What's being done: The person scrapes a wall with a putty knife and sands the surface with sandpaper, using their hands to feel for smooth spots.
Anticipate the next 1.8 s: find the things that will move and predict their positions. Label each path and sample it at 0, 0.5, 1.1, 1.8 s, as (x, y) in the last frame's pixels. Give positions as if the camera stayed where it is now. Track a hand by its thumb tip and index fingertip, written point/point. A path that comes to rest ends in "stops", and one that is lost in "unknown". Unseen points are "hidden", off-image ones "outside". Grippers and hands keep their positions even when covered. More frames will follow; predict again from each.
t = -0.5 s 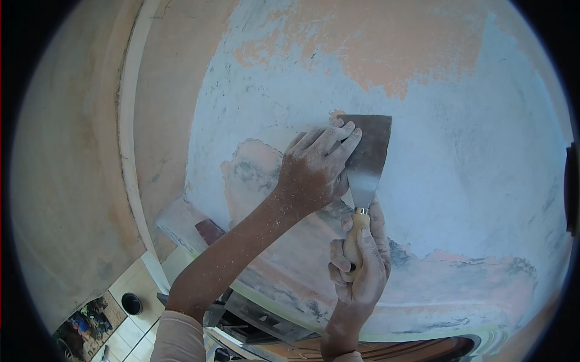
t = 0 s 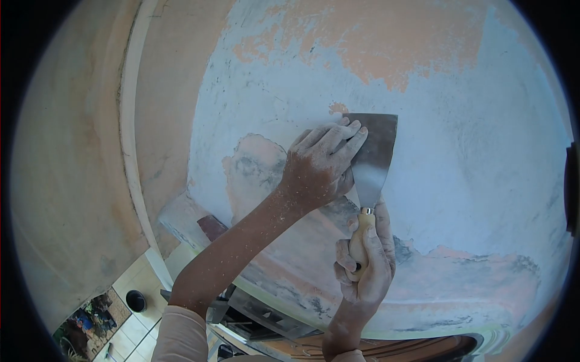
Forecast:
putty knife with wooden handle: (370, 180) (372, 180) (368, 178) (368, 168)
left hand: (355, 161)/(363, 129) (351, 157)/(364, 131) (349, 159)/(360, 126) (347, 150)/(358, 119)
right hand: (373, 227)/(376, 199) (375, 227)/(378, 197) (372, 229)/(377, 197) (372, 216)/(375, 186)

